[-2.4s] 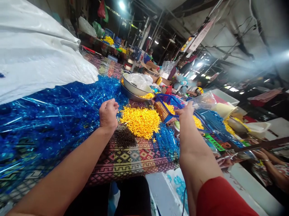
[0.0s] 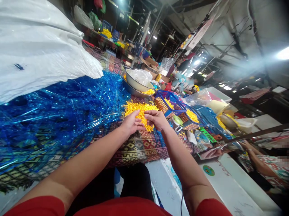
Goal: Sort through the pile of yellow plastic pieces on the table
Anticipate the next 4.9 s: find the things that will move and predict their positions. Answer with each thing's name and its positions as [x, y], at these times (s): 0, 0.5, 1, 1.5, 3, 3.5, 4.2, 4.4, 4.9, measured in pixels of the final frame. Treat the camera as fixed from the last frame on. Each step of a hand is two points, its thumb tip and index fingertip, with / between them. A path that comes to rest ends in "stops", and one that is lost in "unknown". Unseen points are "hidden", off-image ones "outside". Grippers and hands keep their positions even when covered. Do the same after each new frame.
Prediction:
left hand: [139, 112]/[140, 115] [139, 115]/[138, 114] [140, 116]/[139, 115] [140, 116]/[139, 115] [137, 113]/[137, 113] [137, 113]/[137, 113] [139, 114]/[139, 115] [137, 112]/[139, 114] [133, 109]/[137, 113]
right hand: [147, 114]/[147, 113] [157, 125]/[157, 124] [157, 117]/[157, 117] [155, 119]/[152, 116] [149, 121]/[149, 117] [151, 120]/[149, 117] [154, 112]/[156, 112] [153, 111]/[154, 111] [150, 117]/[150, 117]

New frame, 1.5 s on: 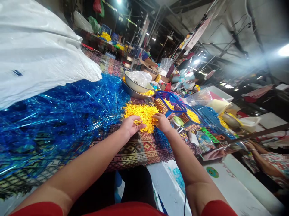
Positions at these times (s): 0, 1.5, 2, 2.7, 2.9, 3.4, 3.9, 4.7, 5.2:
left hand: [139, 118]/[138, 117] [136, 115]/[136, 115] [136, 115]/[136, 115] [138, 116]/[138, 116] [136, 114]/[138, 116] [132, 111]/[136, 115] stops
right hand: [155, 120]/[152, 118] [149, 122]/[148, 119] [151, 121]/[149, 119] [153, 114]/[156, 114] [152, 113]/[154, 113] [150, 119]/[149, 119] [149, 116]/[149, 115] [150, 118]/[150, 117] [150, 125]/[151, 125]

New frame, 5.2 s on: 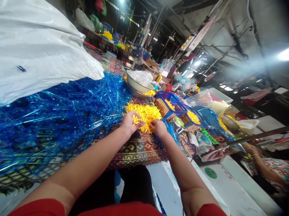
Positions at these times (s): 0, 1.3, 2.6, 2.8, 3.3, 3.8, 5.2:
handful of yellow plastic pieces: [135, 119] [136, 118] [124, 108] [124, 108] [127, 110] [130, 112] [137, 121]
left hand: [136, 111]/[138, 113] [136, 110]/[138, 113] [121, 100]/[124, 102] [121, 100]/[124, 102] [124, 102]/[127, 104] [128, 104]/[130, 106] [137, 113]/[139, 115]
right hand: [151, 125]/[152, 125] [157, 125]/[157, 125] [135, 107]/[136, 104] [139, 108]/[139, 107] [149, 109]/[149, 108] [154, 108]/[152, 108] [155, 109]/[156, 109]

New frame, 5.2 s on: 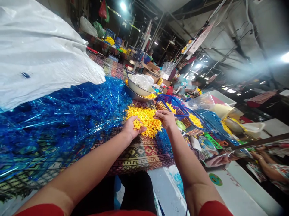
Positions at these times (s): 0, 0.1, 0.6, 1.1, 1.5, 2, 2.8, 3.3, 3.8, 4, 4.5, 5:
right hand: [156, 113]/[157, 112] [154, 113]/[155, 113] [155, 117]/[154, 116] [154, 119]/[153, 120] [156, 119]/[155, 120] [151, 117]/[150, 118] [155, 119]/[154, 120] [154, 119]/[153, 118] [145, 112]/[146, 112] [146, 114]/[146, 111] [154, 113]/[152, 113] [156, 114]/[158, 112]

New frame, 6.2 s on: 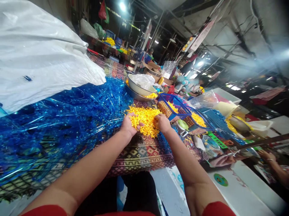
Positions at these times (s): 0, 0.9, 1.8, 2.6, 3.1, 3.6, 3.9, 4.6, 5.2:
handful of yellow plastic pieces: [135, 121] [137, 122] [139, 124] [139, 125] [139, 125] [139, 124] [139, 124] [133, 119] [155, 121]
left hand: [135, 114]/[137, 116] [136, 114]/[139, 116] [134, 113]/[141, 116] [137, 114]/[142, 117] [138, 115]/[142, 117] [137, 114]/[142, 117] [137, 114]/[141, 117] [132, 112]/[134, 113] [156, 113]/[159, 114]
right hand: [156, 120]/[155, 120] [149, 114]/[148, 114] [143, 115]/[143, 113] [142, 119]/[139, 122] [143, 119]/[140, 122] [142, 116]/[141, 114] [149, 113]/[148, 112] [156, 149]/[153, 150] [157, 153]/[154, 153]

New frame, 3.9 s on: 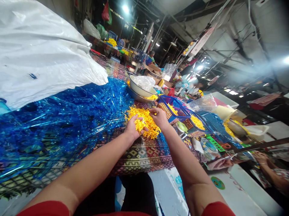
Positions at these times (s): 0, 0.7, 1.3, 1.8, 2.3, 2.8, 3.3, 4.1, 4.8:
handful of yellow plastic pieces: [140, 125] [134, 120] [156, 123] hidden hidden hidden hidden hidden hidden
left hand: [138, 115]/[142, 118] [134, 113]/[135, 114] [157, 114]/[160, 116] unknown
right hand: [150, 114]/[149, 113] [156, 150]/[153, 151] [157, 155]/[154, 154] [156, 154]/[154, 155] [157, 151]/[154, 151] [142, 131]/[139, 131] [149, 123]/[147, 122] [139, 124]/[137, 123] [146, 113]/[144, 113]

